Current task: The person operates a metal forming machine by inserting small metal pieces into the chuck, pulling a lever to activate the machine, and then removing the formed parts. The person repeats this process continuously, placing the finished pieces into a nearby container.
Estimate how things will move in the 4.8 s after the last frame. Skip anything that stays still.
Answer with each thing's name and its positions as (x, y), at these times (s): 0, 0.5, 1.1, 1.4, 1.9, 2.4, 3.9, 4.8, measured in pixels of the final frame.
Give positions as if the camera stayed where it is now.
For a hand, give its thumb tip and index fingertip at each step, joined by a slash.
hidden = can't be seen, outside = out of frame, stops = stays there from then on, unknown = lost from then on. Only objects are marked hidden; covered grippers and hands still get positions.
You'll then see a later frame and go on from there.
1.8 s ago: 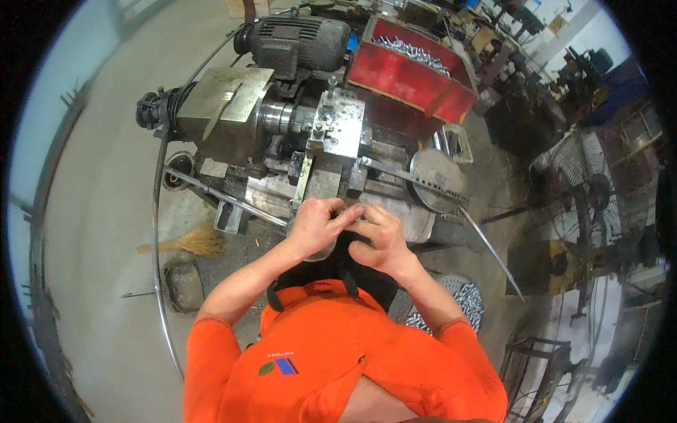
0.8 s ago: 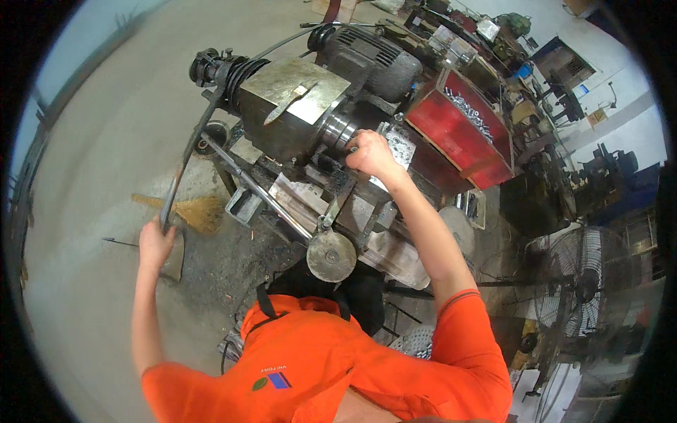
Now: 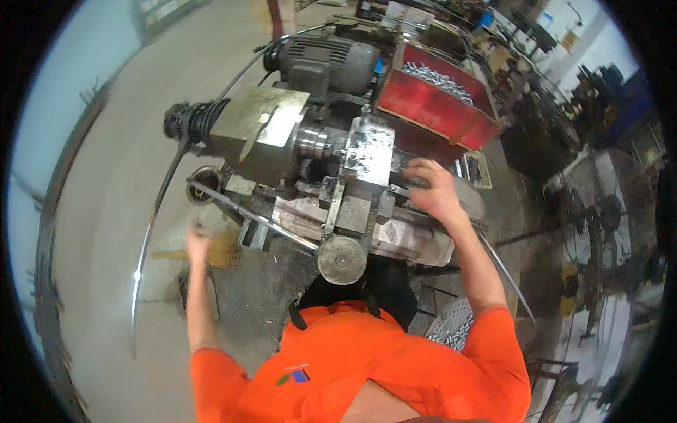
long curved steel lever: (150, 226) (150, 226) (150, 226) (150, 226) (150, 226) (150, 226) (180, 217) (170, 189)
steel feed lever on large disc: (504, 270) (507, 274) (457, 296) (453, 296) (505, 277) stops
sliding metal tool block: (369, 151) (369, 151) (382, 153) (384, 153) (373, 152) stops
small metal piece: (333, 147) (333, 147) (333, 147) (333, 147) (333, 147) (333, 147) (411, 69) hidden
left hand: (202, 233)/(195, 225) (236, 232)/(230, 224) (230, 194)/(232, 198) (229, 193)/(231, 200) (237, 194)/(238, 199) (251, 234)/(239, 232) (191, 236)/(188, 235) (177, 219)/(176, 221)
right hand: (415, 193)/(409, 175) (500, 281)/(507, 271) (443, 328)/(445, 323) (440, 327)/(443, 322) (506, 288)/(516, 280) (437, 309)/(445, 296) (402, 107)/(405, 87) (459, 320)/(462, 321)

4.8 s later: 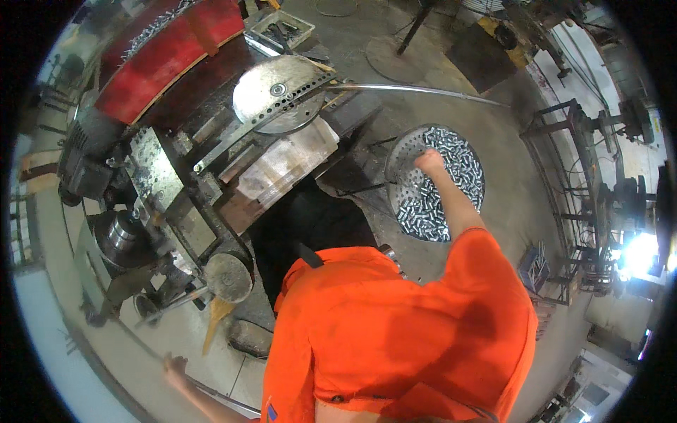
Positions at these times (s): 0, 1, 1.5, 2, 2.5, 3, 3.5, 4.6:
long curved steel lever: (143, 347) (172, 386) (172, 386) (184, 367) (169, 375) (166, 369) stops
steel feed lever on large disc: (428, 91) (428, 91) (428, 91) (428, 91) (428, 91) (428, 91) (415, 86) (403, 133)
small metal piece: hidden (218, 230) (189, 240) (147, 194) (151, 185) (148, 200) stops
left hand: (166, 353)/(168, 352) (189, 259)/(217, 255) (161, 282)/(179, 287) (203, 374)/(199, 375) (188, 395)/(184, 396) (202, 307)/(197, 309) (182, 308)/(180, 309) (157, 306)/(168, 306)
right hand: (417, 160)/(422, 157) (235, 267)/(209, 265) (199, 271)/(185, 268) (148, 213)/(146, 210) (144, 212)/(144, 209) (217, 152)/(199, 144) (433, 100)/(434, 87) (429, 157)/(429, 139)

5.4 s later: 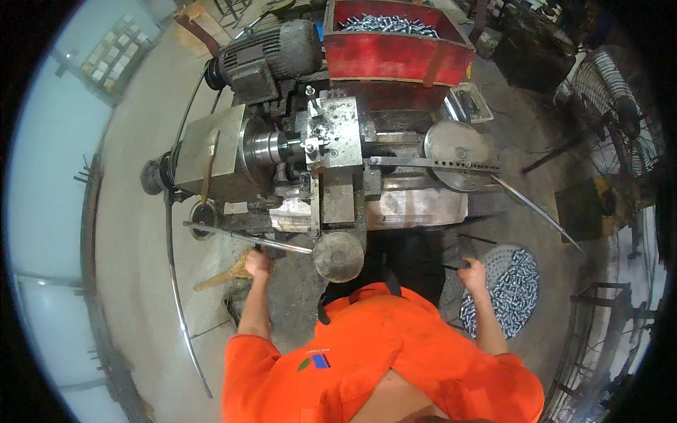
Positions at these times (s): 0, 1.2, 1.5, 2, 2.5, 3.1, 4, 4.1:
long curved steel lever: (172, 273) (192, 270) (185, 263) (172, 255) (172, 239) (182, 253) (192, 300) (192, 300)
small metal piece: (294, 144) (283, 145) (340, 48) hidden hidden hidden hidden hidden
left hand: (265, 245)/(257, 253) (206, 287)/(197, 297) (203, 284)/(201, 285) (194, 276)/(192, 273) (182, 266)/(184, 264) (193, 277)/(182, 267) (373, 236)/(366, 244) (367, 231)/(359, 240)
right hand: (461, 270)/(465, 258) (296, 163)/(295, 152) (349, 83)/(346, 64) (518, 209)/(519, 194) (492, 278)/(496, 278) (483, 271)/(485, 267) (385, 267)/(371, 249) (379, 262)/(365, 246)

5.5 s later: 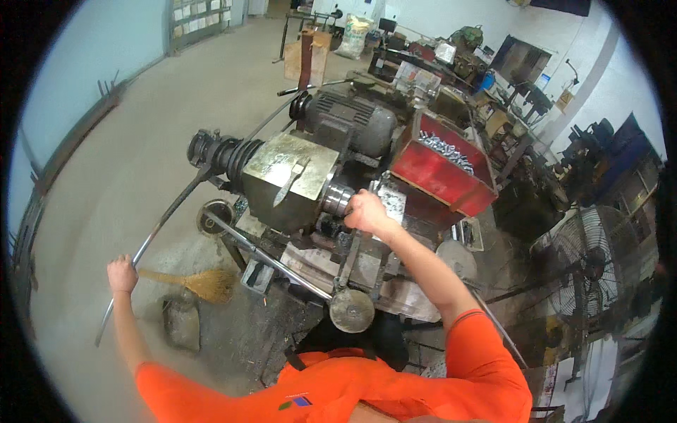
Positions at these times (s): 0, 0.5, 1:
long curved steel lever: (153, 233) (190, 216) (190, 216)
left hand: (129, 267)/(127, 263) (244, 274)/(231, 263) (221, 259)/(215, 249)
right hand: (352, 218)/(351, 213) (419, 280)/(418, 266) (484, 334)/(493, 324)

